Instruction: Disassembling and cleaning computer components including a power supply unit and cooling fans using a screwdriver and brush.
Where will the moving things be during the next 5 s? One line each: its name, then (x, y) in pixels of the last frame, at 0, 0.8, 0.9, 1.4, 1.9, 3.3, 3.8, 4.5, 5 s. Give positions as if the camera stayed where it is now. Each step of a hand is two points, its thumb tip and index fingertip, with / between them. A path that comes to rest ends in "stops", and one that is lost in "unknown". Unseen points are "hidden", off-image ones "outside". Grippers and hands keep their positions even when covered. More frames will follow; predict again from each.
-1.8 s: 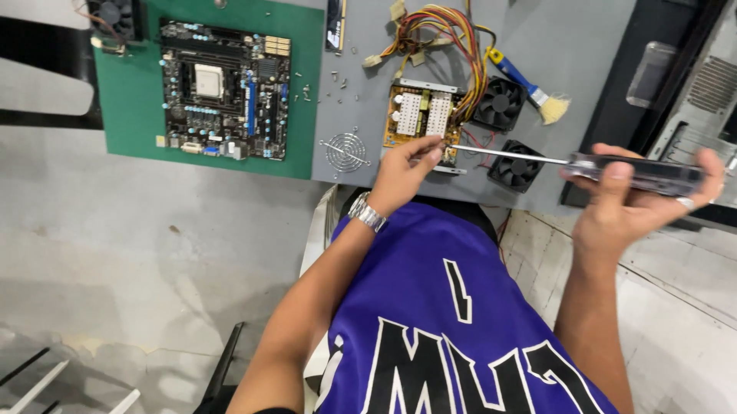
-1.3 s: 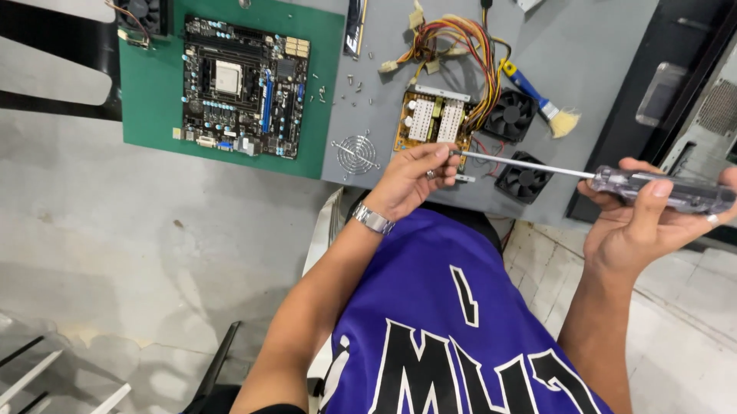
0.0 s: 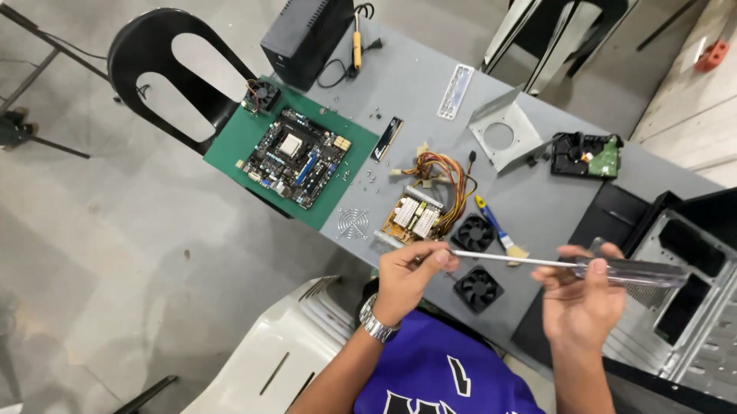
clear-handled screwdriver: (579, 267) (491, 246) (488, 245) (472, 242) (471, 241) (454, 235) (455, 242) (460, 244) (472, 234)
left hand: (444, 255)/(448, 246) (424, 269)/(419, 253) (423, 269)/(419, 254) (421, 269)/(419, 254) (417, 270)/(419, 254) (466, 246)/(466, 229) (460, 248)/(463, 231) (473, 267)/(451, 232) (486, 249)/(484, 237)
right hand: (598, 266)/(607, 250) (481, 247)/(494, 234) (477, 246)/(490, 234) (461, 245)/(473, 233) (459, 241)/(460, 233) (439, 257)/(449, 258) (441, 254)/(445, 252) (446, 253)/(448, 257) (481, 274)/(478, 273)

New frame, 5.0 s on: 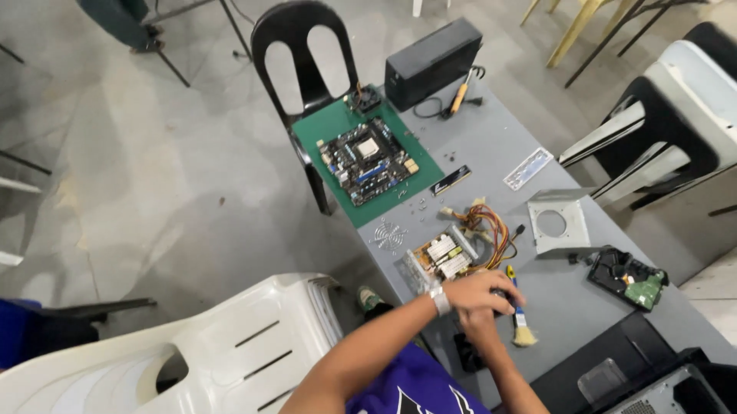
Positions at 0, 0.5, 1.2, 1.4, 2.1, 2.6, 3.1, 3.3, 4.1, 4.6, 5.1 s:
clear-handled screwdriver: (497, 294) (481, 295) (480, 288) (479, 286) (477, 280) (475, 291) (574, 314) (570, 341) (565, 335) stops
black square cooling fan: (498, 299) (498, 299) (498, 299) (498, 299) (498, 299) (498, 299) (498, 299) (498, 299) (496, 302) (500, 308) (507, 312)
blue and yellow paintbrush: (518, 314) (518, 314) (518, 314) (518, 314) (518, 314) (518, 314) (518, 314) (518, 314) (518, 314) (525, 294) (556, 281)
left hand: (511, 307)/(512, 298) (499, 291)/(506, 304) (498, 292)/(502, 279) (495, 279)/(507, 288) (493, 287)/(501, 278) (494, 281)/(504, 286) (442, 301)/(445, 288) (443, 301)/(445, 288) (445, 308)/(444, 280) (434, 305)/(440, 273) (432, 304)/(441, 279)
right hand: (485, 338)/(482, 336) (453, 298)/(453, 297) (440, 300)/(443, 302) (441, 305)/(445, 308) (459, 299)/(460, 299) (455, 295)/(458, 300) (555, 346)/(551, 347) (556, 363)/(558, 362) (497, 308)/(523, 315) (517, 312)/(524, 316) (496, 338)/(520, 335)

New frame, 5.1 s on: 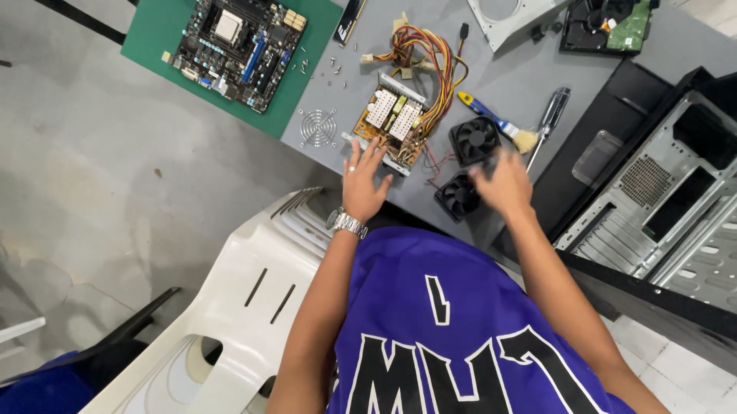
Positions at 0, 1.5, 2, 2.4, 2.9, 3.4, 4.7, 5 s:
black square cooling fan: (474, 139) (462, 134) (466, 113) (441, 140) (445, 133) (437, 132) (373, 123) (371, 115)
black square cooling fan: (459, 197) (415, 209) (419, 211) (462, 198) (469, 196) stops
left hand: (391, 177)/(387, 145) (406, 230)/(417, 194) (409, 232)/(430, 208) (457, 219)/(471, 200) (430, 201)/(430, 191) (369, 174)/(371, 168) (379, 163)/(345, 134) (394, 129)/(354, 91)
right hand: (472, 173)/(496, 155) (453, 168)/(457, 122) (471, 121)/(471, 114) (434, 102)/(436, 119) (459, 103)/(438, 121) (465, 99)/(440, 121) (364, 94)/(372, 108) (360, 86)/(375, 102)

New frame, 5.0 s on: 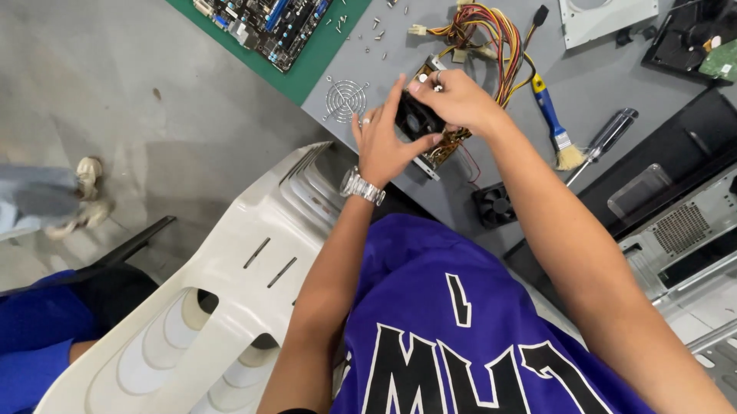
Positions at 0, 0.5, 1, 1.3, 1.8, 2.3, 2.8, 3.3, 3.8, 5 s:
clear-handled screwdriver: (593, 154) (593, 154) (593, 154) (593, 154) (593, 154) (588, 154) (584, 173) (602, 246) (531, 229) (489, 179)
black square cooling fan: (417, 117) (409, 122) (413, 147) (406, 155) (423, 156) (409, 151) stops
left hand: (440, 138)/(401, 81) (414, 116)/(389, 102) (397, 124)/(395, 117) (405, 153)/(412, 125) (403, 157)/(412, 134) (340, 118)/(349, 96) (340, 70)/(347, 66) (376, 62)/(377, 57) (381, 57)/(379, 60) (362, 127)/(374, 108)
right hand: (412, 81)/(424, 102) (411, 135)/(407, 114) (409, 149)/(401, 127) (406, 170)/(407, 134) (436, 149)/(444, 130) (544, 166)/(554, 179) (557, 189)/(560, 192) (561, 215)/(566, 212) (491, 181)/(499, 186) (415, 141)/(429, 146)

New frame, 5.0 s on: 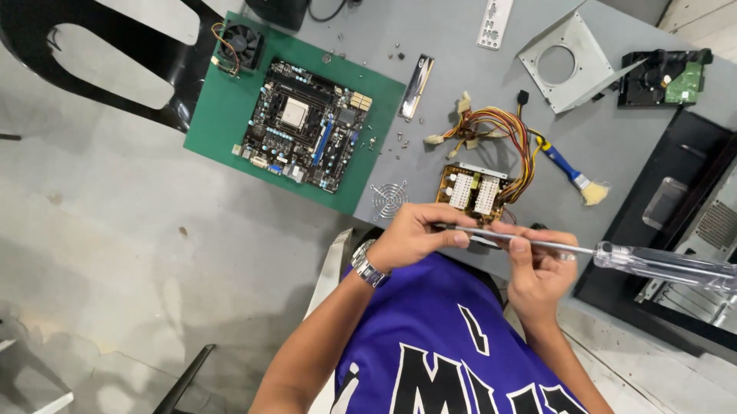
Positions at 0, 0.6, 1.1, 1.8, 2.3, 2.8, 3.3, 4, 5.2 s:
clear-handled screwdriver: (607, 254) (566, 351) (591, 324) (583, 299) (574, 298) (567, 289) (549, 303) (518, 322) (506, 307)
open power supply unit with wires: (472, 197) (472, 197) (475, 194) (500, 181) (501, 182) (502, 182) (499, 184) (497, 196) (491, 183)
black square cooling fan: (462, 228) (462, 228) (475, 214) (496, 193) (494, 194) (496, 195) (504, 203) hidden hidden
left hand: (466, 235)/(470, 218) (519, 289)/(521, 277) (472, 235)/(474, 218) (513, 189)/(499, 178) (515, 187)/(498, 180) (514, 189)/(495, 181) (506, 211)/(495, 198) (501, 234)/(497, 219) (498, 213)/(495, 211)
right hand: (521, 236)/(533, 237) (587, 365)/(556, 352) (593, 341)/(583, 345) (580, 319)/(588, 305) (572, 313)/(579, 301) (564, 304)/(566, 293) (533, 322)/(562, 306) (530, 320)/(508, 326) (501, 315)/(507, 312)

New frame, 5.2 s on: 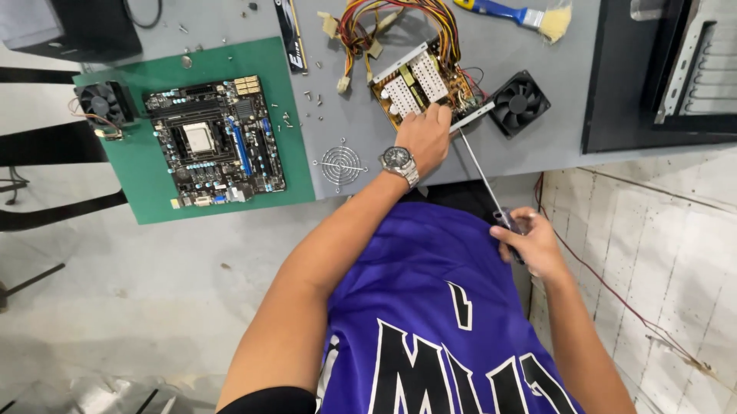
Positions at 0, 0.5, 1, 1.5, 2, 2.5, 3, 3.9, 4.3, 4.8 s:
clear-handled screwdriver: (502, 215) (502, 212) (499, 213) (502, 210) (494, 202) (496, 208) (498, 234) (499, 246) stops
left hand: (446, 125)/(440, 125) (444, 125)/(441, 125) (443, 133)/(442, 126) (446, 131)/(441, 124) (346, 118)/(340, 115) (321, 106)/(314, 106) (394, 170)/(396, 160) (404, 192)/(405, 184) (418, 198)/(419, 194) (419, 197)/(419, 196)
right hand: (501, 224)/(509, 216) (498, 220)/(507, 216) (497, 217)/(501, 214) (509, 206)/(497, 212) (499, 208)/(492, 204) (498, 211)/(497, 205) (492, 251)/(498, 225) (492, 256)/(488, 232) (502, 258)/(494, 232) (501, 253)/(493, 231)

